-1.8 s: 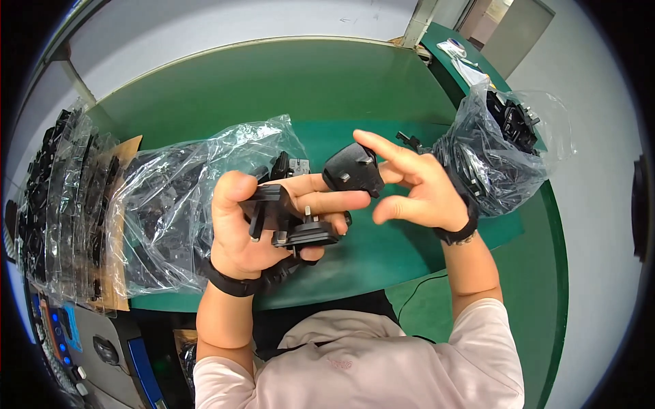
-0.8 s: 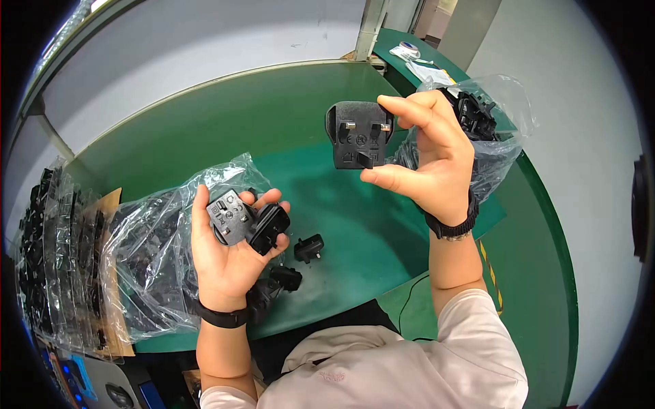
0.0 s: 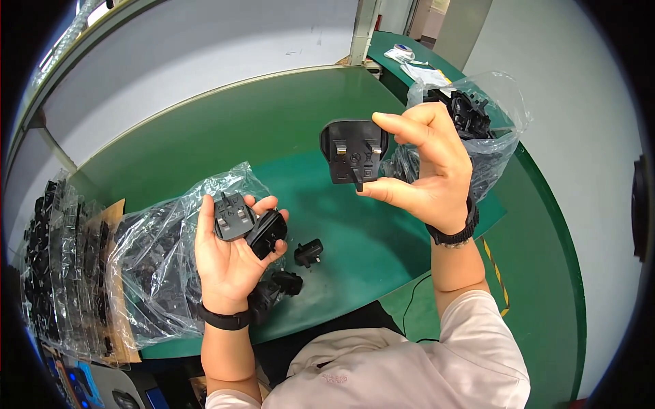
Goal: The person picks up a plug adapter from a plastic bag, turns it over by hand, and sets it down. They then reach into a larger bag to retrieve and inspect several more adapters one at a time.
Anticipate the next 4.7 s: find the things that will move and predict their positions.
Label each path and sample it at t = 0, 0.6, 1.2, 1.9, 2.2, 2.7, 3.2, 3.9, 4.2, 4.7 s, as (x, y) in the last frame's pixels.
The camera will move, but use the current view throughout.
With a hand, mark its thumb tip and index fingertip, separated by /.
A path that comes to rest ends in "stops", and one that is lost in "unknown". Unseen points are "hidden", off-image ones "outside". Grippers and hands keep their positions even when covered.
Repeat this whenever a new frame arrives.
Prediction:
black three-pin plug adapter: (354, 151) (483, 101) hidden hidden hidden hidden hidden hidden hidden hidden
black three-pin plug adapter: (233, 217) (237, 220) (287, 238) (312, 218) (306, 210) (303, 188) (341, 181) (349, 175) (463, 97) hidden
black three-pin plug adapter: (266, 234) (264, 249) hidden hidden hidden (266, 243) (249, 227) (257, 217) (250, 211) (287, 232)
left hand: (208, 199)/(246, 200) (212, 198)/(252, 203) (257, 219)/(298, 206) (301, 219)/(301, 230) (294, 219)/(298, 224) (240, 221)/(254, 206) (237, 231)/(236, 198) (253, 223)/(246, 187) (214, 205)/(246, 189) (240, 196)/(296, 213)
right hand: (362, 194)/(377, 117) (478, 107)/(499, 91) (295, 259)/(264, 211) (345, 229)/(334, 171) (334, 239)/(318, 183) (316, 222)/(320, 154) (359, 213)/(358, 151) (367, 206)/(366, 142) (455, 120)/(478, 89) (340, 240)/(312, 188)

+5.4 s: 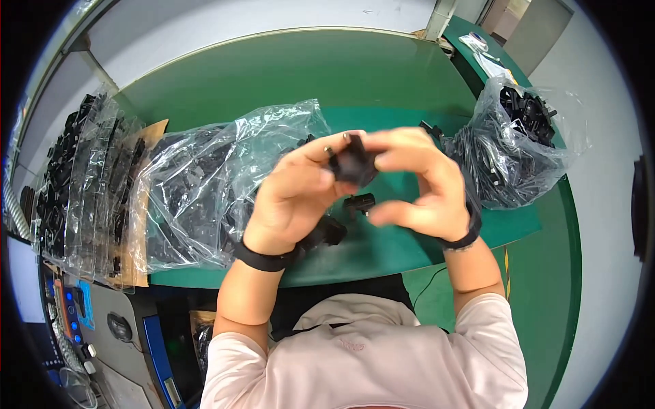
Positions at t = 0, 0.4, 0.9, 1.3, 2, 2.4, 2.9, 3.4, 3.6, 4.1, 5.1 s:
black three-pin plug adapter: (351, 164) (352, 202) (417, 134) (461, 115) (549, 117) hidden hidden hidden hidden hidden hidden
black three-pin plug adapter: (359, 204) (359, 204) (359, 204) (359, 204) (359, 204) (359, 204) (329, 196) (319, 204) (321, 204) (338, 205) (387, 208)
black three-pin plug adapter: (330, 231) (330, 231) (330, 231) (330, 231) (330, 231) (330, 231) (311, 210) hidden hidden hidden hidden
upright clear plastic bag of adapters: (514, 148) (514, 148) (514, 148) (514, 148) (514, 148) (514, 148) (514, 148) (514, 148) (514, 148) (514, 148) (511, 134)
left hand: (329, 179)/(362, 137) (327, 217)/(351, 136) (322, 180)/(325, 126) (317, 170)/(324, 134) (306, 164)/(309, 132) (244, 174)/(240, 128) (290, 246)/(272, 213) (296, 210)/(291, 157) (291, 209)/(293, 157) (463, 147)/(446, 112) (533, 29)/(526, 10)
right hand: (380, 218)/(382, 158) (379, 239)/(357, 169) (436, 167)/(437, 104) (470, 148)/(483, 89) (542, 121)/(566, 115) (447, 143)/(447, 127) (325, 214)/(305, 173) (323, 220)/(306, 184) (329, 222)/(312, 196) (484, 164)/(495, 141) (597, 111)/(592, 107)

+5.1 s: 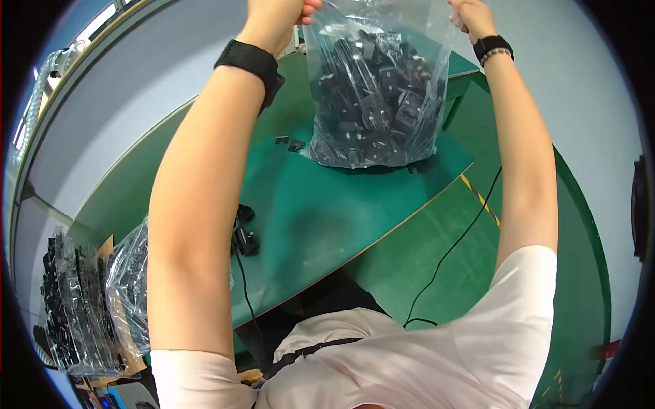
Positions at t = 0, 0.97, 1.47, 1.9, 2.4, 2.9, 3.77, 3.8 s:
black three-pin plug adapter: (249, 242) (249, 242) (231, 240) (210, 218) (207, 206) (227, 196) (203, 225) (204, 229)
black three-pin plug adapter: hidden (219, 235) (210, 228) (203, 223) (196, 218) (189, 205) (171, 211) (172, 213)
black three-pin plug adapter: (244, 214) (244, 214) (229, 217) (218, 220) (205, 223) (201, 223) (186, 235) (188, 237)
right hand: (464, 6)/(458, 6) (324, 192)/(316, 181) (247, 253)/(224, 239) (232, 223)/(212, 210) (226, 196)/(214, 184) (247, 162)/(239, 161) (234, 250)/(213, 206) (234, 250)/(214, 206)

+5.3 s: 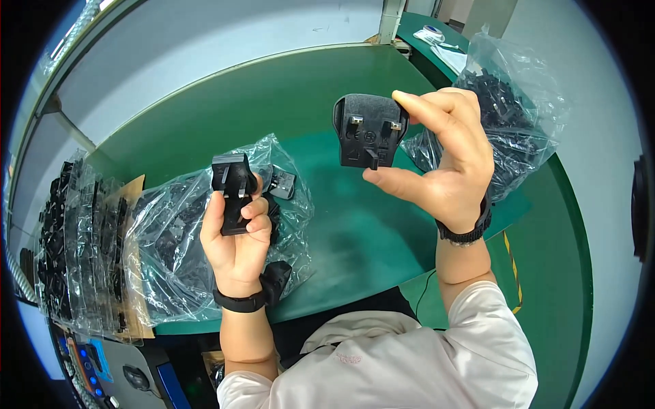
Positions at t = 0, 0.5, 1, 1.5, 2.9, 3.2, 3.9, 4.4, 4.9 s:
black three-pin plug adapter: (369, 131) (375, 134) (405, 143) (435, 144) (418, 169) (363, 171) (33, 215) hidden hidden
black three-pin plug adapter: (232, 174) (232, 172) (237, 172) (237, 171) (247, 173) (237, 176) (261, 167) (279, 161) (307, 196)
black three-pin plug adapter: (235, 214) (236, 213) (240, 212) (239, 210) (247, 211) (236, 212) hidden hidden (280, 206)
left hand: (210, 193)/(240, 168) (212, 191)/(241, 168) (216, 191)/(244, 168) (217, 187)/(244, 165) (226, 187)/(254, 166) (231, 184)/(241, 177) (318, 192)/(325, 175) (271, 170)/(279, 164) (306, 204)/(293, 181)
right hand: (377, 171)/(399, 101) (380, 172)/(403, 102) (410, 182)/(442, 112) (430, 185)/(470, 116) (429, 206)/(455, 139) (386, 213)/(397, 133) (36, 226)/(44, 192) (177, 171)/(157, 147) (325, 214)/(305, 164)

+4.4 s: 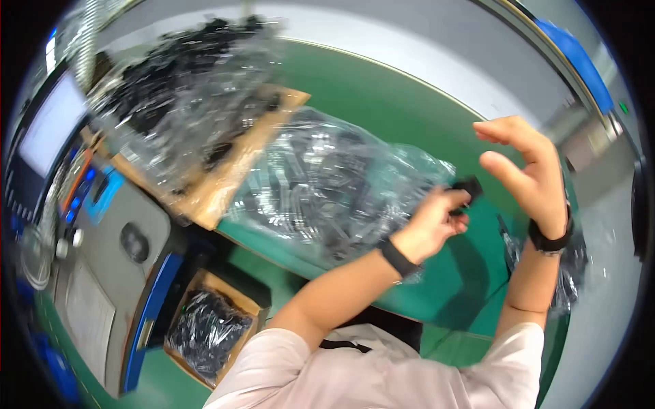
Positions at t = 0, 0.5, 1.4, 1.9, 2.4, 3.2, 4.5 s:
black three-pin plug adapter: (468, 190) (476, 227) (514, 244) (548, 238) (543, 240) hidden hidden
black three-pin plug adapter: hidden (456, 220) (453, 216) (452, 219) (451, 217) (475, 223) (533, 236)
left hand: (462, 192)/(461, 192) (475, 232)/(471, 211) (463, 212)/(464, 202) (463, 215)/(464, 204) (462, 207)/(467, 204) (476, 227)/(478, 197) (478, 237)/(484, 211)
right hand: (483, 156)/(476, 126) (479, 246)/(489, 207) (492, 268)/(530, 230) (521, 257)/(564, 229) (518, 259)/(562, 233) (567, 251)/(585, 237) (517, 255)/(549, 222)

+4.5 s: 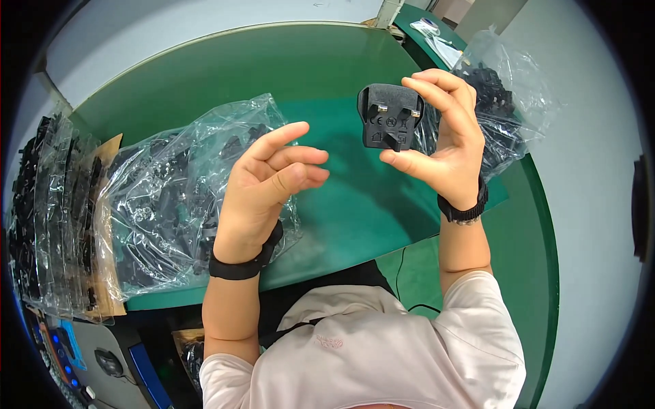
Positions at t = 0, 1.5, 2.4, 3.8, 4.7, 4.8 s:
black three-pin plug adapter: (390, 117) (516, 119) (368, 214) hidden hidden hidden
left hand: (303, 167)/(303, 127) (278, 155)/(284, 137) (344, 204)/(349, 173) unknown
right hand: (383, 153)/(404, 85) (496, 146)/(540, 90) (365, 234)/(369, 168) (334, 241)/(313, 200) (252, 312)/(219, 223) (257, 306)/(218, 207)

